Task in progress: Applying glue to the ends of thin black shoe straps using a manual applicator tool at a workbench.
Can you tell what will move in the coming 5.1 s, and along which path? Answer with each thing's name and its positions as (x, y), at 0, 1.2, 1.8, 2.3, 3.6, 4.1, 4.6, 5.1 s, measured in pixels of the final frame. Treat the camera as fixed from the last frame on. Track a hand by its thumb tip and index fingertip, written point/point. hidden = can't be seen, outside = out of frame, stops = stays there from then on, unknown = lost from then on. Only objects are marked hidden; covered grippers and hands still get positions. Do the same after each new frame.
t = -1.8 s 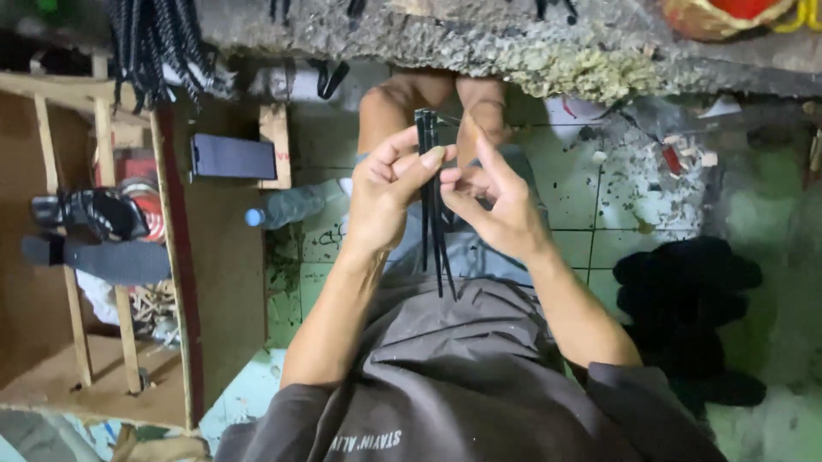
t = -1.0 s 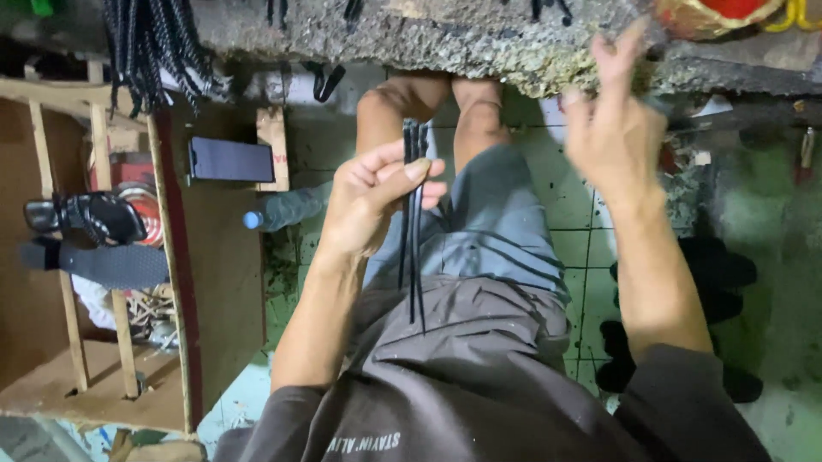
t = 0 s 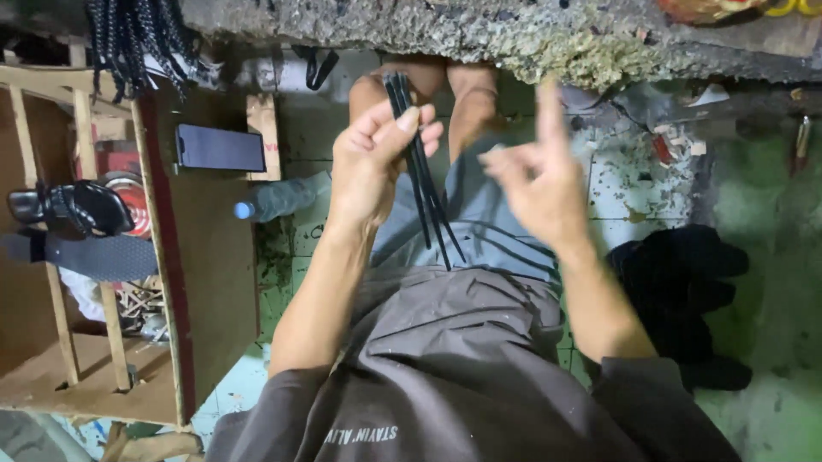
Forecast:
bundle of thin black straps: (421, 169) (451, 186) (444, 177) (417, 212) (398, 228) (400, 232) (395, 231) (413, 218)
left hand: (418, 117)/(424, 107) (444, 195)/(453, 187) (444, 198)/(453, 193) (438, 183)/(449, 190) (434, 186)/(438, 167) (438, 194)/(441, 175) (424, 194)/(429, 184) (450, 180)/(455, 186)
right hand: (490, 155)/(553, 82) (452, 194)/(429, 119) (455, 128)/(502, 59) (430, 157)/(519, 68) (458, 152)/(436, 147) (489, 155)/(451, 164) unknown

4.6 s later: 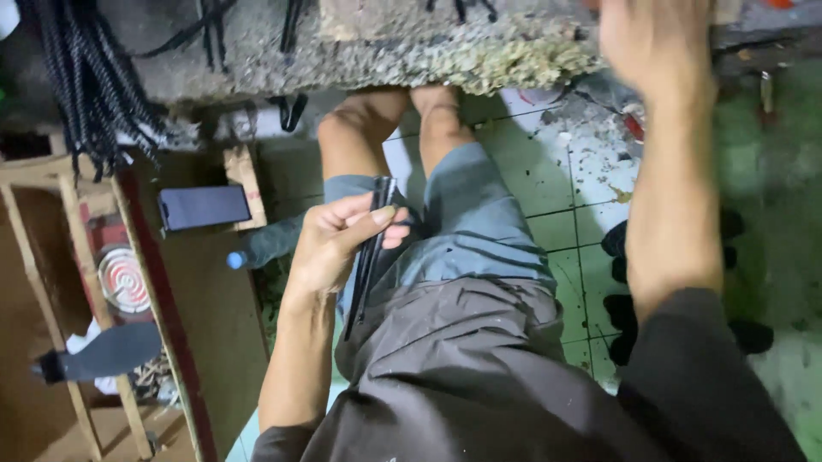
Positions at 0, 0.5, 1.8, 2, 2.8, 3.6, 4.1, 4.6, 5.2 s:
bundle of thin black straps: (369, 254) (381, 239) (384, 246) (383, 246) (379, 201) outside hidden hidden hidden
left hand: (389, 214)/(394, 204) (408, 197)/(415, 201) (413, 206)/(423, 193) (403, 219)/(406, 194) (383, 157)/(360, 122) outside outside outside outside

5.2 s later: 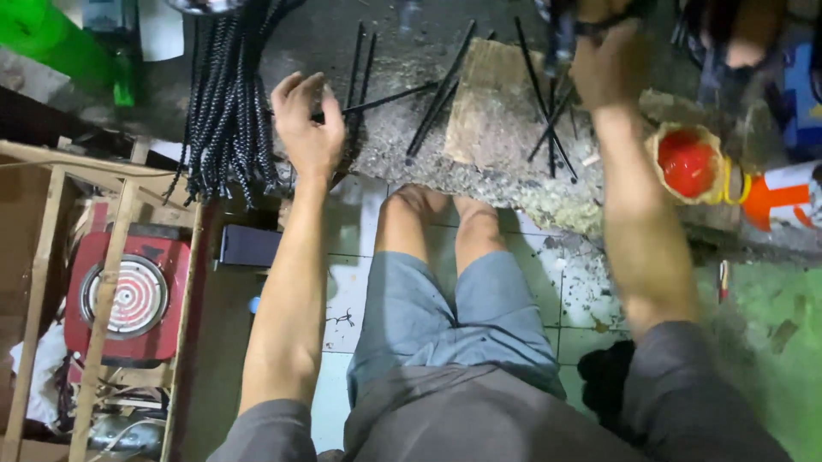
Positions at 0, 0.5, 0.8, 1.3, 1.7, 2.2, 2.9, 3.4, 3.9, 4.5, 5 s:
thin black strap: (380, 101) (404, 110) (378, 105) (478, 231) (484, 272) (479, 280) (414, 317) (409, 277) (442, 280) (499, 337) (514, 346)
thin black strap: (552, 122) (627, 129) (662, 164) (492, 230) (497, 276) (493, 295) (424, 326) (422, 289) (457, 288) hidden hidden
thin black strap: (434, 118) (434, 118) (434, 118) (434, 118) (434, 118) (434, 118) (452, 86) (420, 170) (447, 281) hidden hidden
left hand: (324, 90)/(324, 76) (373, 111)/(365, 97) (374, 90)/(371, 89) (476, 258)/(466, 252) (474, 237)/(471, 228) (466, 233)/(467, 224) (391, 264)/(396, 259) (386, 229)/(393, 222) (426, 228)/(430, 224) (512, 287)/(514, 286) (538, 312)/(539, 308)
right hand: (584, 14)/(591, 38) (585, 116)/(642, 82) (601, 140)/(653, 103) (484, 285)/(510, 239) (483, 315)/(505, 265) (484, 340)/(494, 279) (425, 115)/(440, 64) (440, 227)/(478, 165) (471, 323)/(491, 259) (500, 267)/(542, 194) (524, 283)/(569, 225)

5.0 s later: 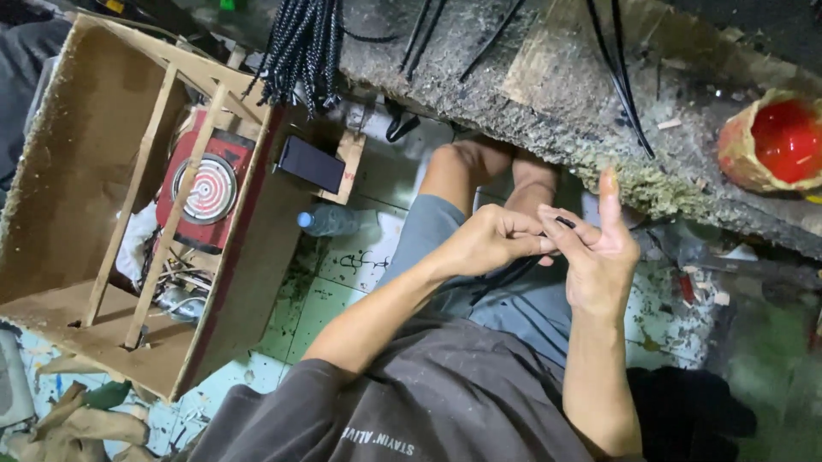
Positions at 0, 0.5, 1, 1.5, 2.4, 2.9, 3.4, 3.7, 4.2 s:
thin black strap: (516, 267) (557, 253) (480, 249) (495, 256) (495, 282) (494, 285) (493, 273) (521, 246) (503, 212)
left hand: (553, 246)/(556, 245) (564, 265)/(574, 259) (505, 227)/(501, 239) (532, 230)/(530, 238) (538, 262)/(549, 252) (539, 260)/(548, 253) (534, 251)/(541, 243) (545, 219)/(547, 220) (509, 158)/(493, 141)
right hand: (546, 217)/(612, 165) (559, 240)/(649, 197) unknown

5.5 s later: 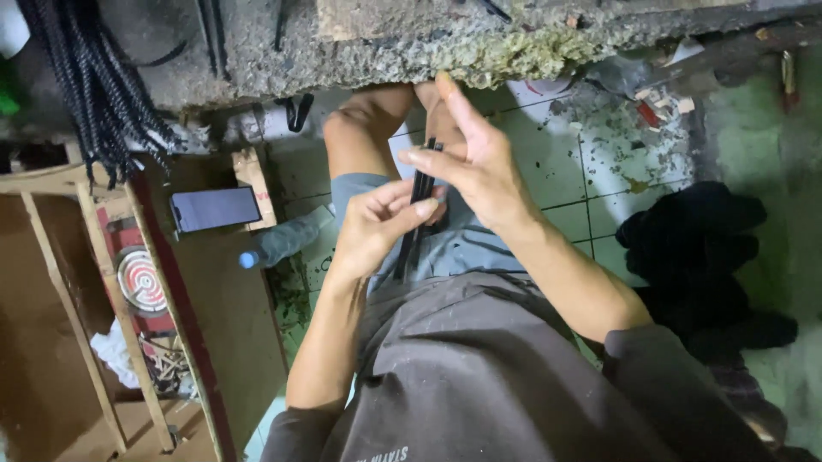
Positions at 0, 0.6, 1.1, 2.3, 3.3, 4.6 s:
thin black strap: (417, 208) (405, 235) (406, 236) (391, 249) (389, 223) (216, 100)
left hand: (431, 205)/(425, 203) (426, 195)/(438, 189) (427, 194)/(432, 178) (416, 211)/(428, 192) (399, 181)/(395, 157) (112, 29)/(94, 0)
right hand: (413, 155)/(442, 75) (419, 174)/(459, 106) (415, 177)/(450, 92) (442, 153)/(418, 155) (460, 155)/(465, 95) (240, 148)/(261, 65)

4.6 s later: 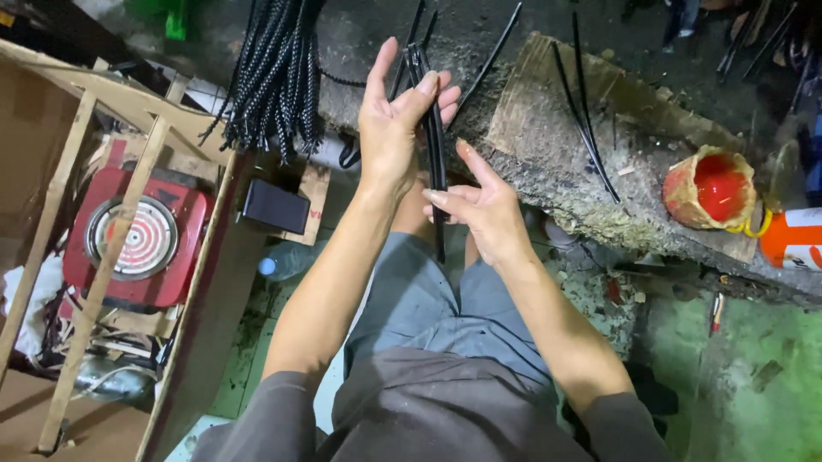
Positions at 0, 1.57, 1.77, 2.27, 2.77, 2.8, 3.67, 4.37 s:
thin black strap: (584, 103) (584, 103) (584, 103) (618, 102) (714, 125) (701, 143) (642, 220) (558, 187)
thin black strap: (488, 62) (488, 62) (488, 62) (505, 66) (509, 64) (508, 67) (500, 58) (547, 173)
left hand: (432, 80)/(393, 41) (363, 58)/(358, 34) (364, 57)/(364, 39) (477, 97)/(466, 98) (478, 108)/(463, 97) (482, 113)/(468, 102) (470, 99)/(459, 85) (529, 231)/(525, 229)

